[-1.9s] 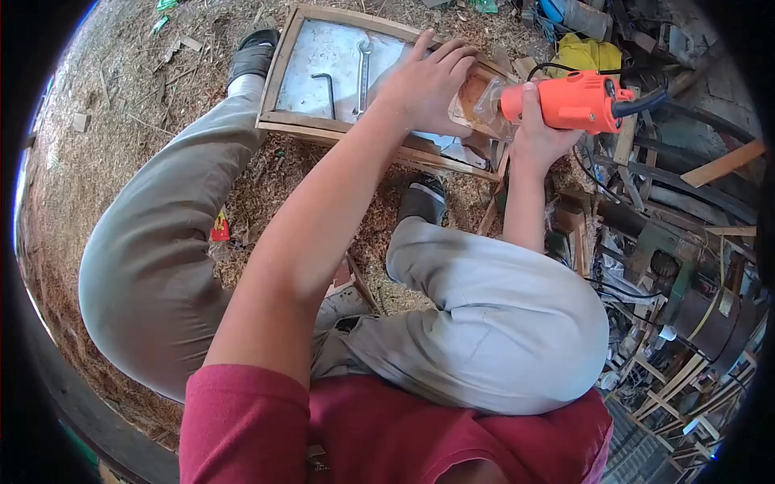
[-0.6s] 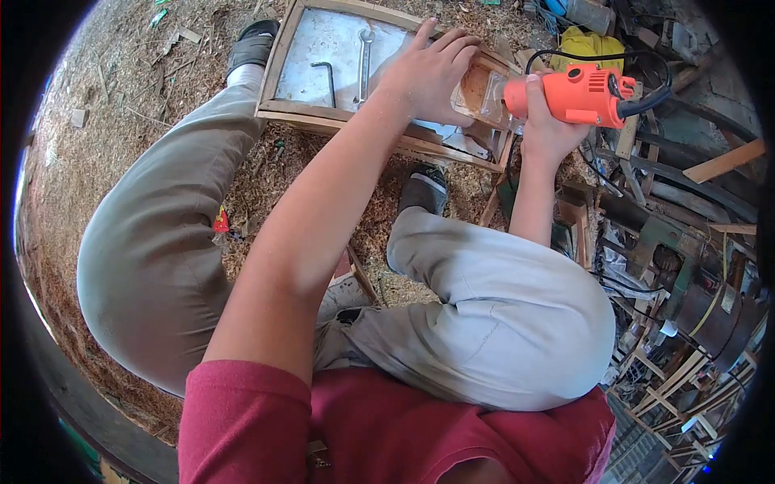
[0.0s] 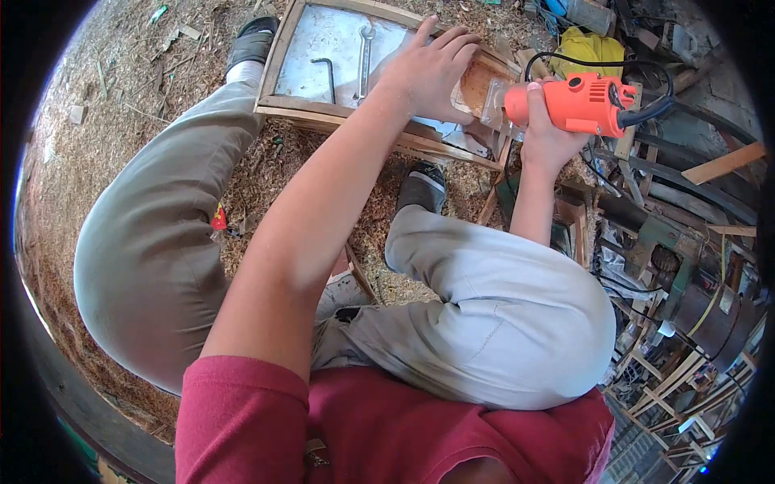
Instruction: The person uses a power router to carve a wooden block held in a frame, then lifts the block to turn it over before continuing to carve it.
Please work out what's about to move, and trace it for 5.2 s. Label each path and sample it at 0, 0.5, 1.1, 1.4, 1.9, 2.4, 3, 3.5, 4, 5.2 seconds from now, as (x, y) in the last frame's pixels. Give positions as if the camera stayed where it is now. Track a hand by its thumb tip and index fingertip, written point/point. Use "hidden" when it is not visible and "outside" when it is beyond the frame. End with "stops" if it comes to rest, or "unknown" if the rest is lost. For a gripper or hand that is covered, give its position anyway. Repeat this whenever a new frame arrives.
orange power router: (562, 104) (559, 96) (581, 111) (626, 127) (592, 122) (570, 108) (583, 105) (585, 111) (587, 111) (566, 109)
right hand: (532, 84)/(567, 78) (528, 98)/(562, 82) (559, 105)/(582, 77) (629, 121)/(646, 107) (590, 115)/(610, 93) (553, 93)/(592, 77) (584, 112)/(595, 75) (573, 109)/(579, 83) (567, 106)/(587, 79) (544, 114)/(567, 78)

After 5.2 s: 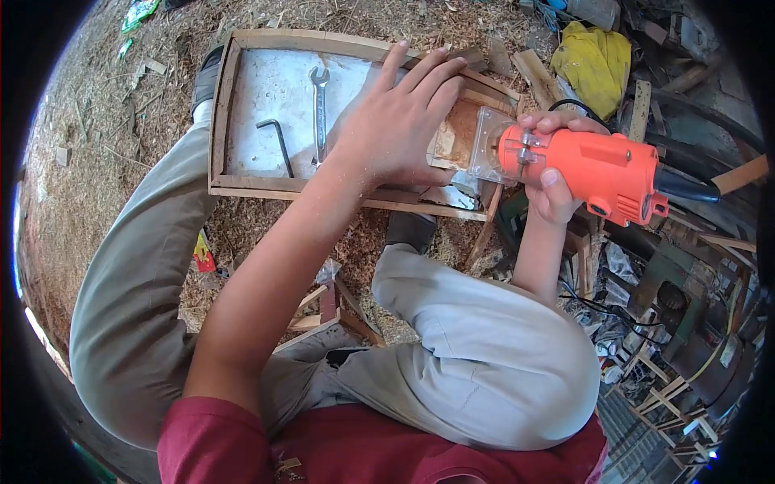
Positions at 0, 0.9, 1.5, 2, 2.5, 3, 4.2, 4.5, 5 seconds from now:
orange power router: (574, 163) (557, 156) (557, 155) (555, 155) (560, 154) (563, 153) (562, 152) (563, 148) (557, 147)
left hand: (445, 164)/(455, 77) (450, 150)/(450, 68) (452, 151)/(452, 66) (453, 162)/(453, 71) (454, 156)/(451, 67) (453, 156)/(452, 69) (452, 159)/(452, 70) (454, 154)/(453, 67) (455, 162)/(448, 65)
right hand: (545, 172)/(577, 119) (552, 165)/(567, 106) (549, 161)/(559, 102) (543, 162)/(558, 104) (550, 162)/(565, 105) (554, 157)/(569, 106) (554, 157)/(565, 102) (549, 150)/(564, 100) (538, 153)/(560, 100)

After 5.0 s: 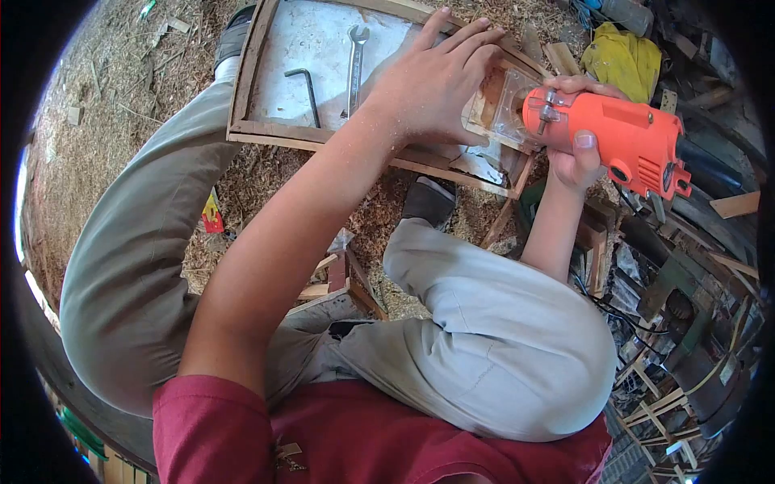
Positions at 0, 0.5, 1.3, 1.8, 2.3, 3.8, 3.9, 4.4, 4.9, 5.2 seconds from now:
orange power router: (593, 129) (596, 130) (597, 130) (595, 127) (598, 125) (598, 127) (598, 126) (597, 127) (670, 191) (627, 157)
left hand: (488, 133)/(490, 37) (485, 128)/(488, 39) (481, 128)/(492, 49) (482, 128)/(490, 41) (483, 128)/(484, 49) (480, 128)/(486, 49) (483, 127)/(485, 48) (484, 131)/(487, 53) (487, 133)/(495, 48) (489, 134)/(493, 48)
right hand: (575, 132)/(599, 85) (578, 131)/(602, 84) (578, 129)/(602, 84) (580, 127)/(596, 81) (587, 123)/(601, 82) (585, 115)/(603, 82) (585, 115)/(603, 80) (590, 128)/(602, 82) (690, 207)/(691, 155) (631, 158)/(644, 117)

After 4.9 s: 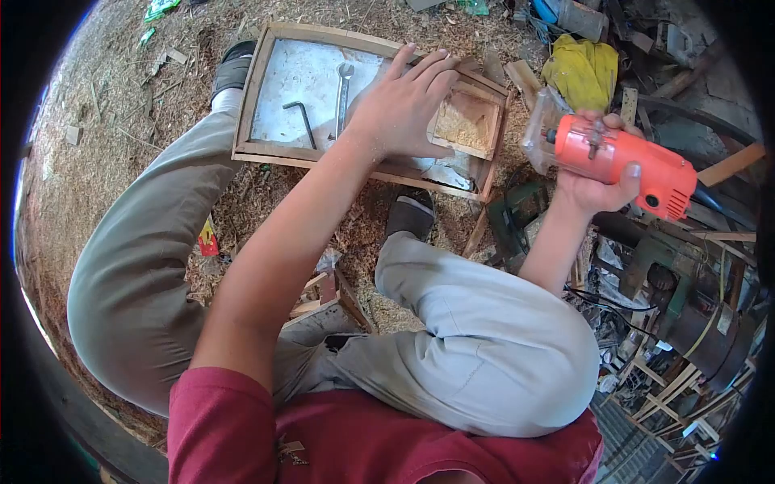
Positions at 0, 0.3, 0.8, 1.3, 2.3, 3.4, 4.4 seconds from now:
orange power router: (614, 161) (569, 140) (545, 130) (541, 124) (540, 128) (545, 141) (544, 129)
right hand: (635, 169)/(629, 126) (570, 138)/(581, 105) (533, 123)/(555, 94) (527, 115)/(550, 88) (527, 119)/(545, 93) (530, 134)/(550, 103) (531, 121)/(549, 94)

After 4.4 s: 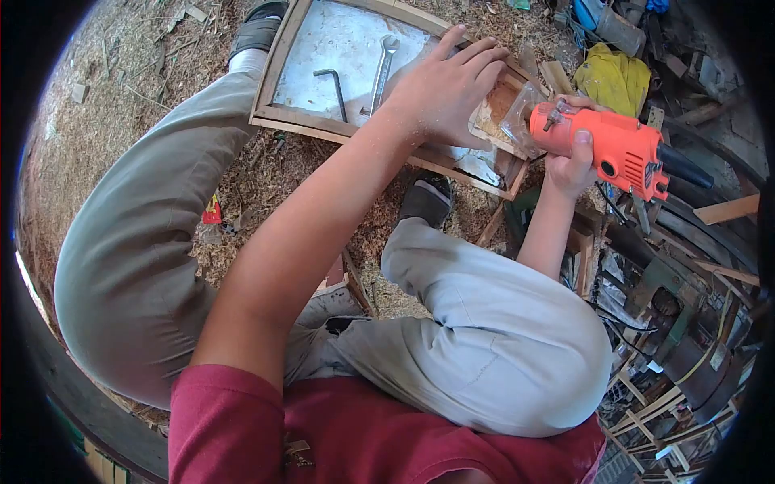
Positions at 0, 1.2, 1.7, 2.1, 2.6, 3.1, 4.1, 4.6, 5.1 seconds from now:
orange power router: (589, 139) (727, 290) (671, 409) (655, 320) (702, 266) (706, 323) (681, 296) stops
carved wooden block: (503, 113) (503, 113) (503, 113) (503, 113) (503, 113) (510, 125) (492, 141) (484, 151) (482, 100)
left hand: (487, 137)/(496, 64) (618, 10)/outside unknown
right hand: (579, 129)/(598, 105) (727, 294)/(738, 231) (631, 399)/(693, 328) (571, 320)/(613, 230) (699, 264)/(699, 216) (740, 319)/(733, 286) (710, 289)/(700, 257) stops

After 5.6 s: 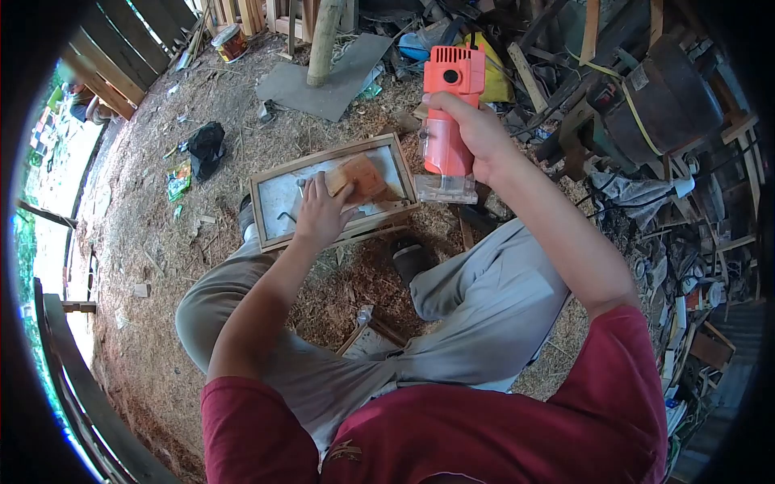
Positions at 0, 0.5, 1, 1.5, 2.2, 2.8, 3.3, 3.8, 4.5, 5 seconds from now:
orange power router: (451, 121) (447, 122) (450, 123) (455, 122) (462, 123) (458, 123) (458, 119) (447, 101) (357, 126) (385, 137)
left hand: (353, 208)/(350, 181) (352, 202)/(350, 175) (322, 159)/(320, 179) (359, 206)/(350, 171) (358, 205)/(364, 181) (358, 204)/(358, 174) (354, 215)/(362, 186) (274, 175)/(268, 181) (361, 200)/(341, 178) (384, 195)/(356, 173)
right hand: (427, 101)/(433, 102) (422, 102)/(428, 102) (427, 100)/(431, 102) (432, 100)/(437, 102) (441, 100)/(443, 102) (436, 100)/(441, 104) (439, 93)/(443, 99) (432, 68)/(425, 74) (328, 110)/(342, 99) (364, 122)/(374, 111)

